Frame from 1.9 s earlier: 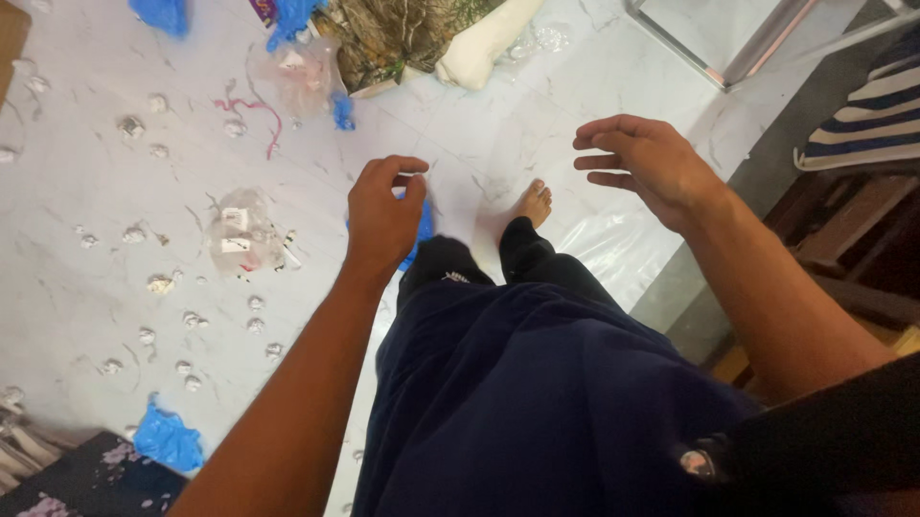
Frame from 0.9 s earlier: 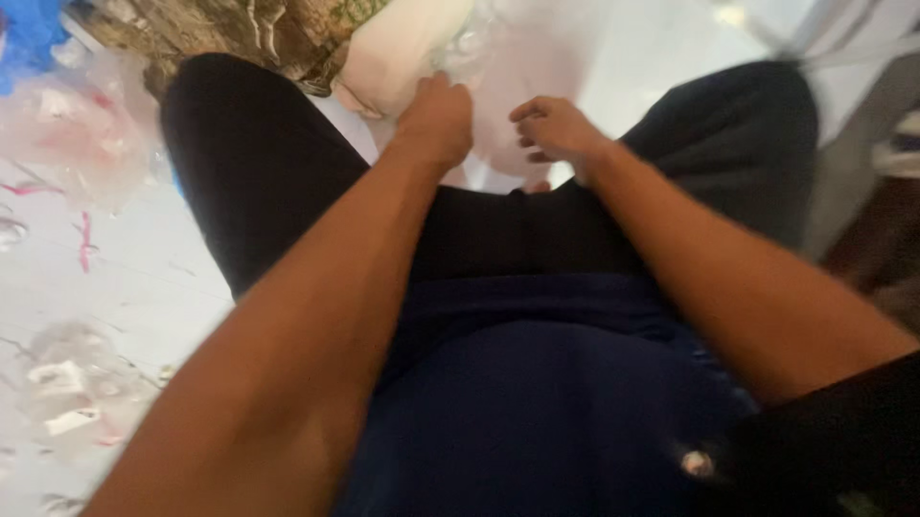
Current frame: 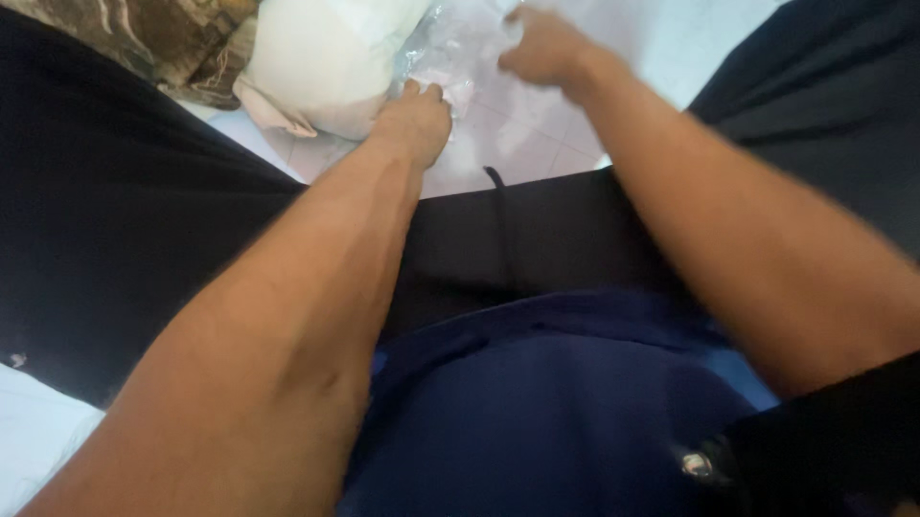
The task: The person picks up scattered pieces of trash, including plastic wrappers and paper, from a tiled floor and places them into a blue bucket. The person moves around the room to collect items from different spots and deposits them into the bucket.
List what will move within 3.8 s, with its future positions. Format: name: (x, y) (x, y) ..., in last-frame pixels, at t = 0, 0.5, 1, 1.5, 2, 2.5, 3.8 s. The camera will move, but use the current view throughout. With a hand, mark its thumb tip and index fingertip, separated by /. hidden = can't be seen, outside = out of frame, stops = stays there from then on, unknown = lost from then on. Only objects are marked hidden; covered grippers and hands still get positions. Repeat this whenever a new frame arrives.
clear plastic wrapper: (431, 60) (449, 72) (427, 82) (413, 124) (454, 213) hidden hidden
left hand: (433, 125)/(439, 117) (427, 91)/(438, 62) (397, 79)/(394, 52) (434, 146)/(386, 100) (417, 207)/(393, 157) unknown
right hand: (497, 64)/(508, 33) (454, 59)/(460, 48) (418, 54)/(399, 78) (440, 165)/(446, 145) (423, 169)/(393, 163) unknown

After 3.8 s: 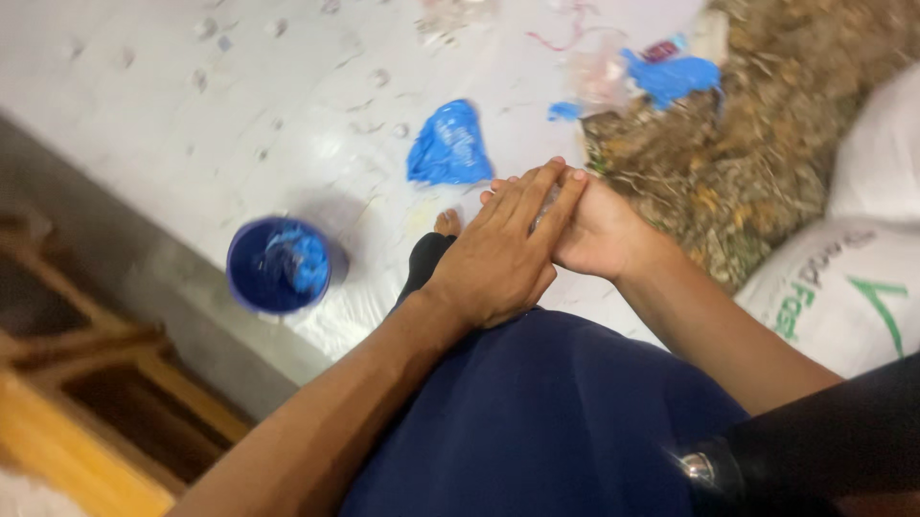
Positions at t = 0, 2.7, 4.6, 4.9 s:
left hand: (544, 266)/(575, 173) (282, 275)/(280, 276) (256, 295)/(253, 283) (217, 285)/(210, 275)
right hand: (541, 163)/(512, 179) (386, 277)/(393, 275) (281, 201)/(293, 208) (252, 237)/(262, 238)

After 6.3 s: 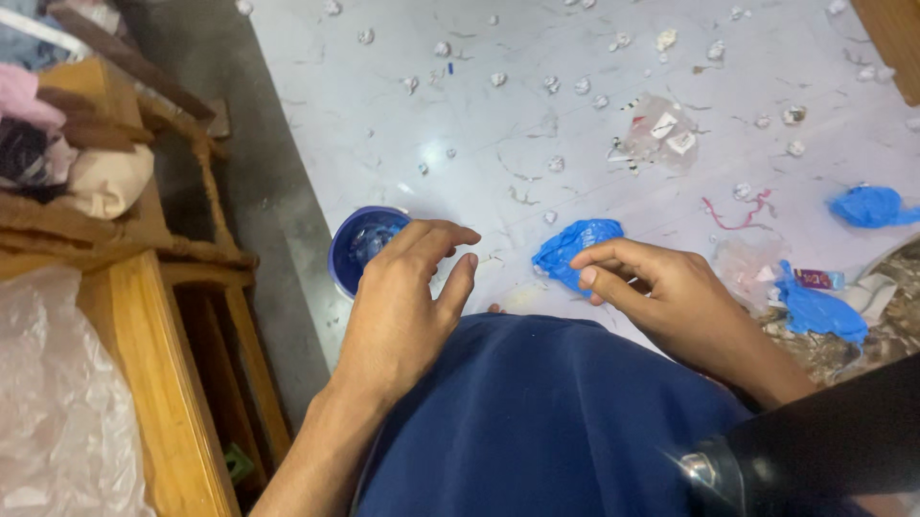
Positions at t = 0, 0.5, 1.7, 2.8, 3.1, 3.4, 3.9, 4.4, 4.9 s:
left hand: (472, 258)/(473, 239) (501, 216)/(501, 192) outside outside outside outside outside outside outside
right hand: (581, 275)/(579, 269) (639, 208)/(630, 190) outside outside outside outside outside outside outside

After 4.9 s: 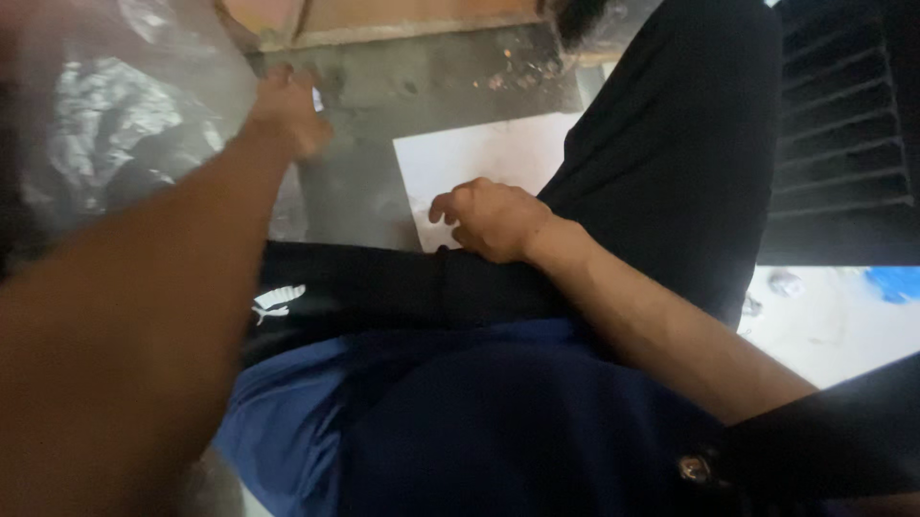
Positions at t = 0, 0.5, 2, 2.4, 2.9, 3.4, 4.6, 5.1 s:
crumpled white paper ball: (316, 99) (305, 104) (587, 443) hidden hidden hidden hidden hidden
crumpled white paper ball: hidden hidden (563, 345) (663, 256) hidden hidden hidden outside
left hand: (324, 131)/(308, 72) (316, 158)/(310, 117) (712, 504)/(581, 425) unknown
right hand: (458, 231)/(435, 213) (464, 238)/(441, 215) outside/(836, 385) unknown

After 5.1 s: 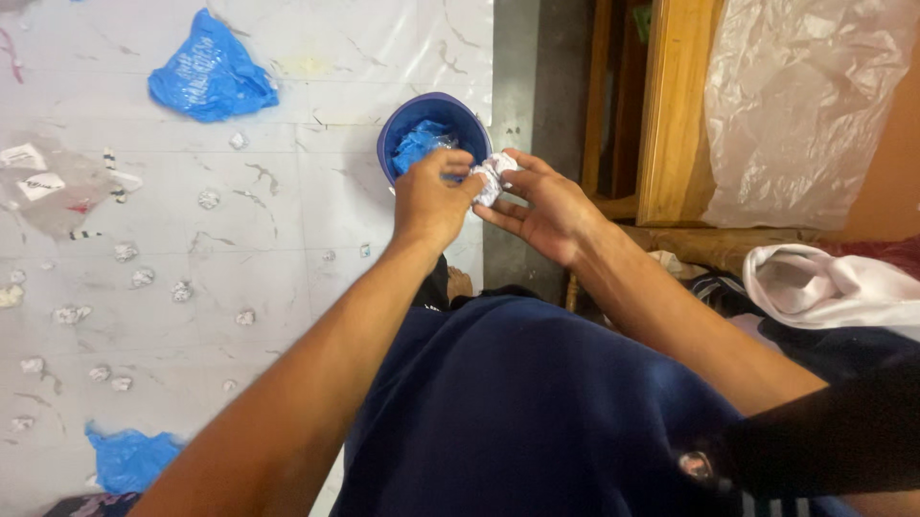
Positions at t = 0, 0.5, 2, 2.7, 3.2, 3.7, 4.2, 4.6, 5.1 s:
crumpled white paper ball: (484, 185) (405, 159) hidden hidden hidden hidden hidden hidden hidden
small crumpled paper ball: hidden hidden (375, 506) (375, 506) (375, 506) (376, 484) (377, 462) outside outside
crumpled printed paper ball: hidden hidden (400, 483) (400, 483) (400, 483) (397, 471) (395, 459) (377, 498) outside
left hand: (481, 177)/(468, 158) (390, 176)/(378, 161) outside outside outside (377, 483)/(367, 483) (377, 464)/(374, 463) outside outside
right hand: (512, 175)/(506, 153) (495, 174)/(486, 171) outside outside (404, 469)/(388, 471) (410, 455)/(401, 464) (400, 450)/(392, 453) (378, 491)/(368, 482) outside

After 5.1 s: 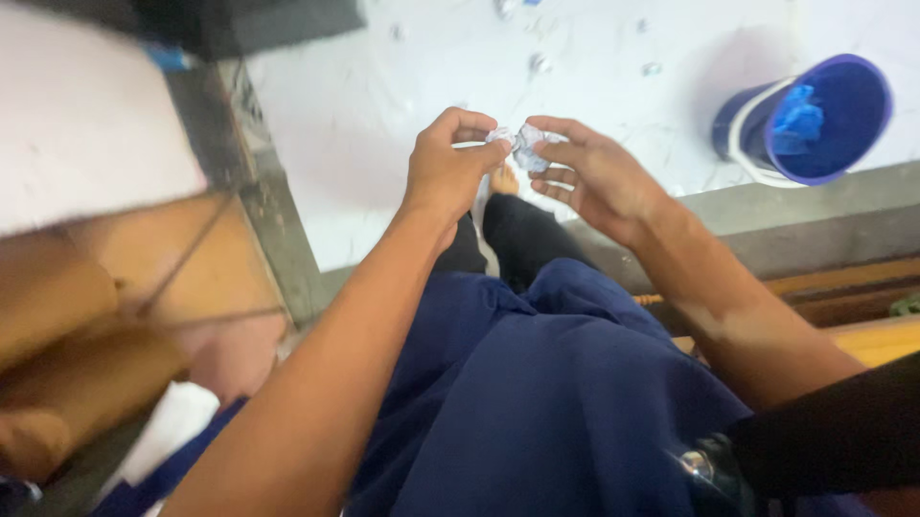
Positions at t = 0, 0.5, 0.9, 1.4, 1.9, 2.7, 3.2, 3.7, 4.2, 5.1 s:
small crumpled paper ball: (499, 138) (642, 144) (764, 186) outside outside outside outside hidden hidden hidden
crumpled printed paper ball: (533, 146) (645, 171) (790, 198) outside outside outside outside hidden hidden hidden
left hand: (505, 148)/(495, 133) (646, 140)/(644, 127) (763, 204)/(760, 182) outside outside outside outside outside outside outside
right hand: (544, 145)/(529, 126) (684, 176)/(660, 138) (798, 203)/(773, 172) outside outside outside outside outside outside outside

